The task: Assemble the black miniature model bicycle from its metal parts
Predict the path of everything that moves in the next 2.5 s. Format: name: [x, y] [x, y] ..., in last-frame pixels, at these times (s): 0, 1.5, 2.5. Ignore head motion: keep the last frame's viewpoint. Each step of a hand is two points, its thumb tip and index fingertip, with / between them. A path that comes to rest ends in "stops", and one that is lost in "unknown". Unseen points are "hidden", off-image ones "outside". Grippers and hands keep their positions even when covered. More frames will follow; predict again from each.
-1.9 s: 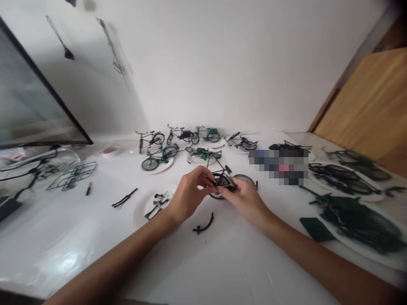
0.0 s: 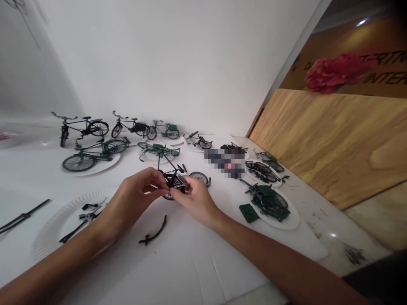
right hand: [172, 190]/[173, 191] [169, 186]/[171, 187] [169, 187]/[167, 186]

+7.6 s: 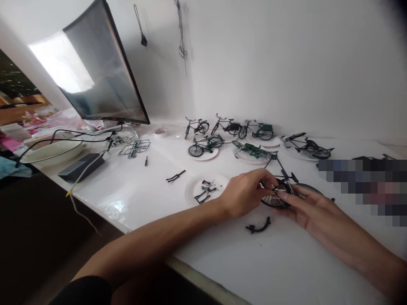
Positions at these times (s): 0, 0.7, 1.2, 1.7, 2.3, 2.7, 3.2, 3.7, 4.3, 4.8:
black model bicycle frame with rear wheel: [282, 184] [281, 184] [281, 184] [280, 185] [280, 188] [279, 191] [280, 192] [277, 194] stops
left hand: [273, 191]/[274, 187] [278, 194]/[280, 190] [281, 194]/[289, 184] [283, 197]/[286, 194] [282, 195]/[282, 195] [283, 199]/[285, 201] [282, 203]/[285, 201] [286, 205]/[289, 201] [283, 200]/[289, 200] [284, 204]/[285, 202]
right hand: [278, 192]/[276, 186] [277, 190]/[278, 186] [280, 190]/[276, 185] [280, 191]/[277, 187] [279, 193]/[275, 188] [278, 195]/[274, 190] [279, 195]/[275, 192] stops

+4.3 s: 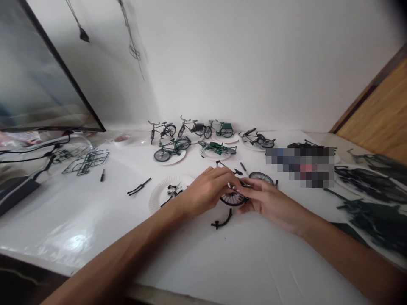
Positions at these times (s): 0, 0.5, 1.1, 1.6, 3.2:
black model bicycle frame with rear wheel: [233, 186] [233, 187] [233, 189] [234, 189] [238, 204]
left hand: [237, 190]/[242, 189] [238, 193]/[239, 192] [241, 193]/[240, 190] [236, 188]/[237, 189] [237, 202]/[240, 214]
right hand: [235, 186]/[230, 185] [236, 188]/[231, 186] [237, 188]/[232, 185] [236, 187]/[231, 185] [240, 199]/[228, 195]

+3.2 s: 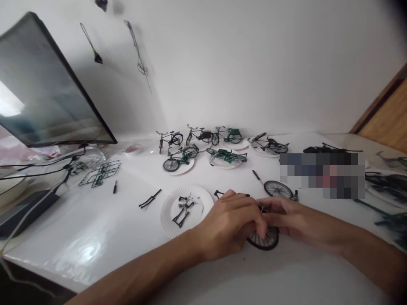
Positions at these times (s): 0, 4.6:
left hand: [254, 220]/[259, 235] [172, 204]/[176, 205]

